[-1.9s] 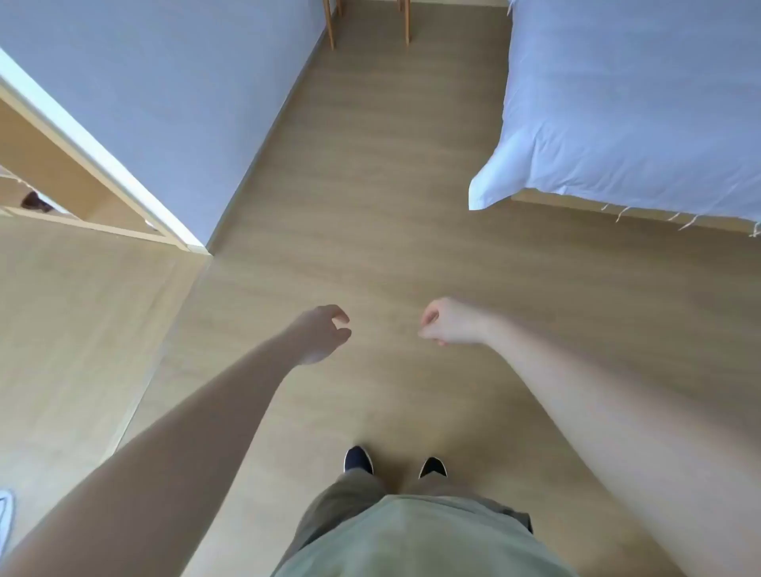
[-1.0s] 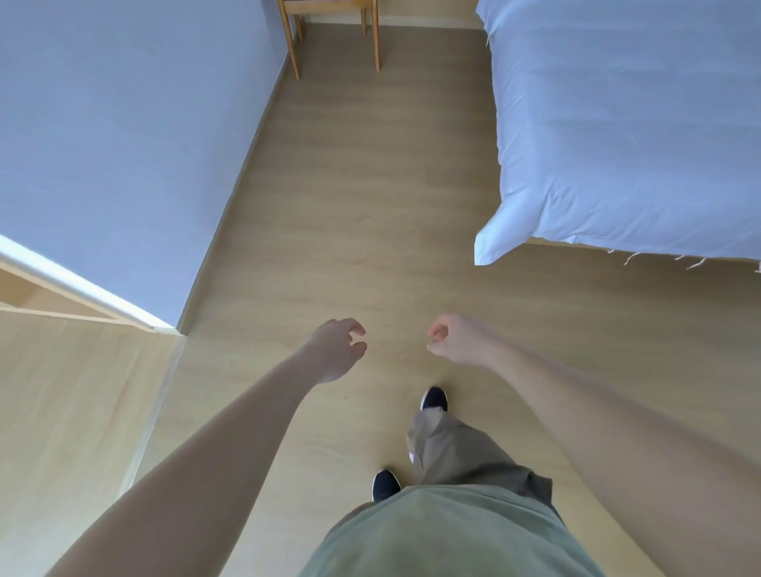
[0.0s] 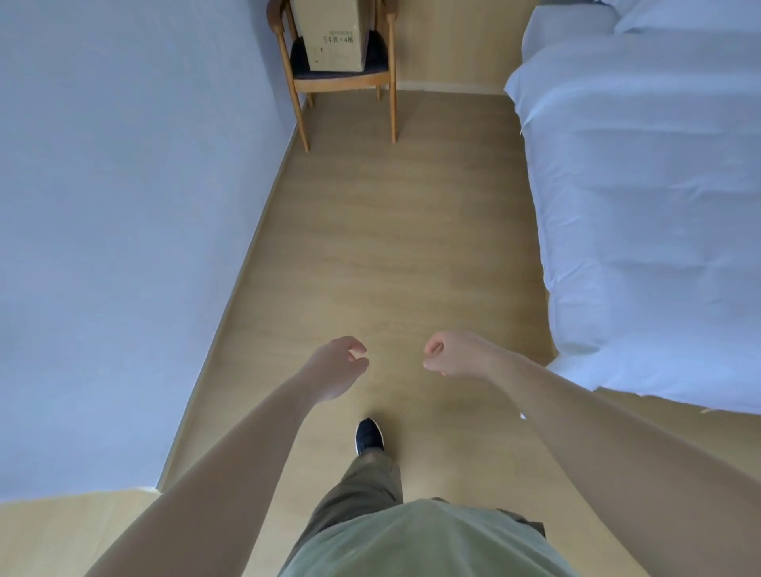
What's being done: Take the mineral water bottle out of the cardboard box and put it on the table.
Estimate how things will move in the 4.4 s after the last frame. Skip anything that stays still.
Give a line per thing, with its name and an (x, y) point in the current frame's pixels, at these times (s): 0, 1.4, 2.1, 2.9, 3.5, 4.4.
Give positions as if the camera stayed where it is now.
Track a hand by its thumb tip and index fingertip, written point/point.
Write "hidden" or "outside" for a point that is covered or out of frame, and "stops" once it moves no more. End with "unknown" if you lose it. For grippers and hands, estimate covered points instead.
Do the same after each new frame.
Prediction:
left hand: (363, 357)/(365, 350) (324, 102)/(326, 108) (289, 60)/(293, 68) outside outside outside
right hand: (426, 365)/(423, 362) (356, 103)/(358, 108) (324, 55)/(327, 64) outside outside outside

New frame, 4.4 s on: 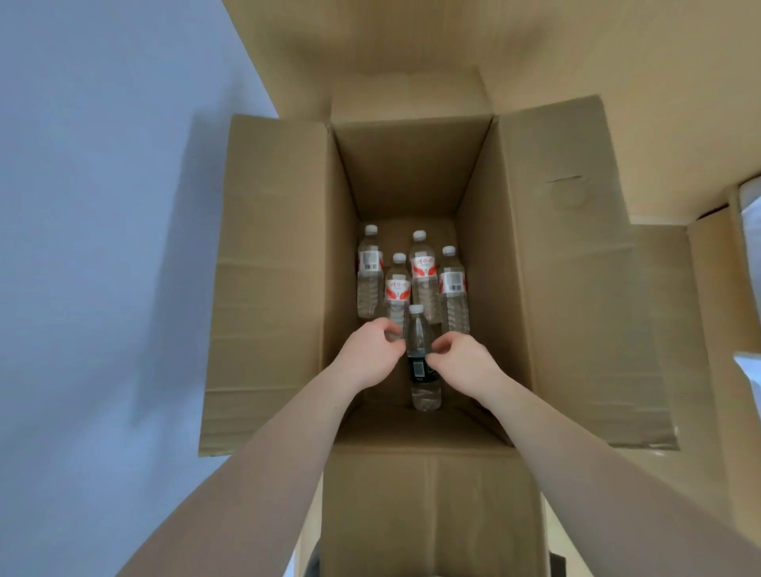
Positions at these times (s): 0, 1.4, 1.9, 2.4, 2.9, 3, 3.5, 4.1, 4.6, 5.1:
clear water bottle with green label: (422, 360) (424, 360) (430, 350) (427, 331) (438, 335) (444, 336) (465, 333) (566, 444) outside outside
left hand: (403, 337)/(401, 325) (393, 345)/(394, 342) (396, 345)/(400, 345) (401, 328)/(402, 325) (386, 338)/(392, 332) (385, 335)/(391, 330) (400, 324)/(411, 318) (505, 395)/(516, 392) outside outside
right hand: (427, 355)/(432, 343) (401, 358)/(436, 348) (410, 347)/(436, 336) (401, 323)/(429, 310) (406, 335)/(435, 311) (413, 335)/(444, 309) (426, 327)/(456, 309) (531, 441)/(551, 423) outside outside

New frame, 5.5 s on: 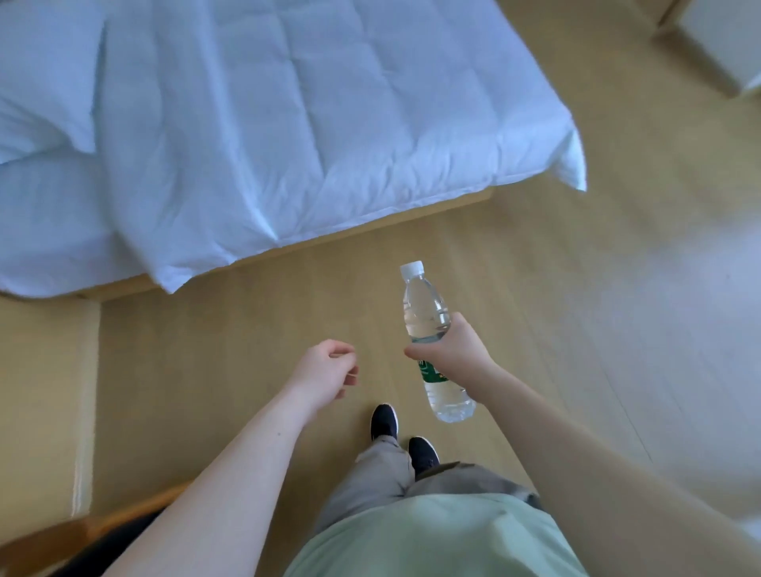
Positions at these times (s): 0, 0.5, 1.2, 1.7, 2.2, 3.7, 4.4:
clear water bottle with green label: (435, 343) (513, 317) (659, 251) (696, 188) (725, 93) outside outside
left hand: (349, 355)/(356, 353) (436, 291)/(442, 293) (579, 219)/(573, 223) (627, 163)/(631, 170) (654, 86)/(658, 92) outside outside
right hand: (407, 348)/(427, 326) (486, 310)/(511, 302) (635, 243)/(657, 244) (674, 179)/(694, 185) (703, 84)/(725, 90) outside outside

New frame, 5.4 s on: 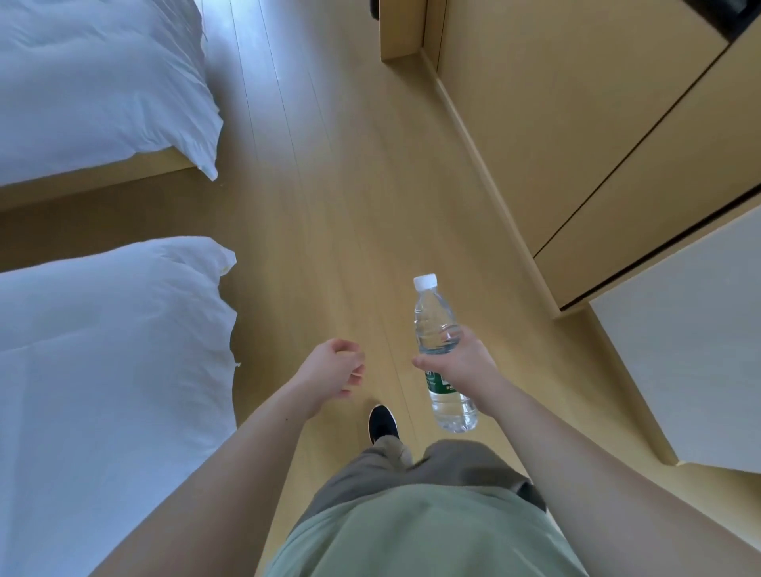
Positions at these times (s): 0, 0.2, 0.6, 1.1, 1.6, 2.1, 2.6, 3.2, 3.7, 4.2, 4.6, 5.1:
clear water bottle with green label: (442, 355) (423, 298) (397, 205) (381, 100) (362, 41) outside outside outside outside outside outside outside
left hand: (360, 351)/(360, 348) (345, 297)/(347, 296) (330, 217)/(332, 220) (330, 112)/(332, 118) (311, 50)/(312, 59) outside/(299, 6) outside outside outside outside outside outside
right hand: (411, 358)/(436, 335) (393, 300)/(419, 282) (372, 208)/(392, 197) (360, 105)/(376, 95) (343, 44)/(357, 39) outside outside outside outside outside outside outside

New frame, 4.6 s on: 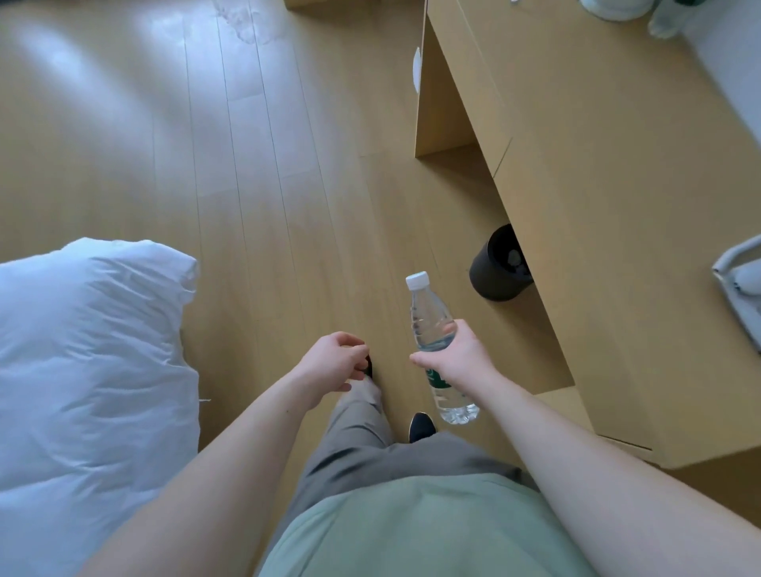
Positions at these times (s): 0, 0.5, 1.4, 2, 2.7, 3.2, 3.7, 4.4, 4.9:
clear water bottle with green label: (440, 350) (426, 228) (454, 71) (517, 10) outside outside outside outside outside
left hand: (365, 343)/(365, 344) (360, 202)/(363, 210) outside/(434, 30) outside outside outside outside outside (579, 17)/(569, 25)
right hand: (410, 355)/(435, 331) (394, 218)/(422, 205) (428, 45)/(456, 50) outside outside (567, 27)/(598, 57) (555, 40)/(584, 66) (555, 41)/(582, 67) (554, 62)/(577, 83)

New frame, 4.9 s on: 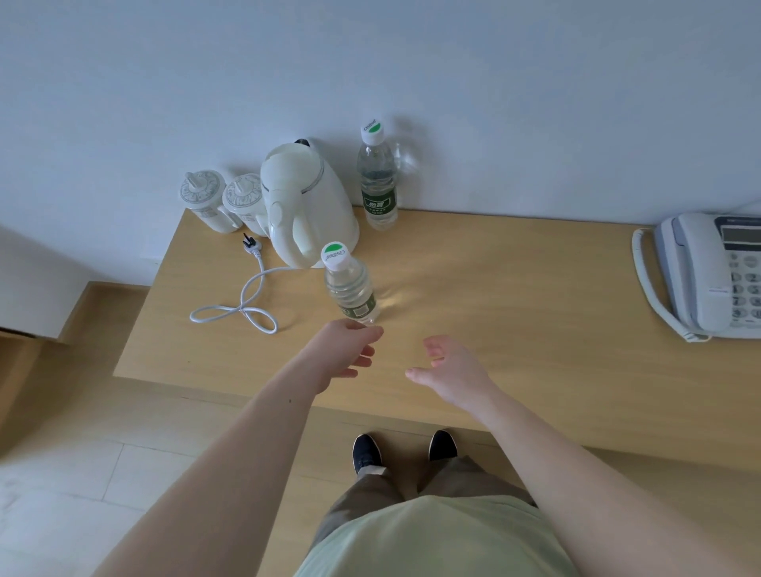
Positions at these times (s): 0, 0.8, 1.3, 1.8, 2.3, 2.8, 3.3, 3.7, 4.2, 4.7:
left hand: (381, 328)/(375, 333) (471, 390)/(467, 386) (592, 492)/(590, 489) outside outside outside outside outside outside outside
right hand: (407, 367)/(424, 338) (494, 426)/(506, 412) (608, 550)/(613, 543) outside outside outside outside outside outside outside

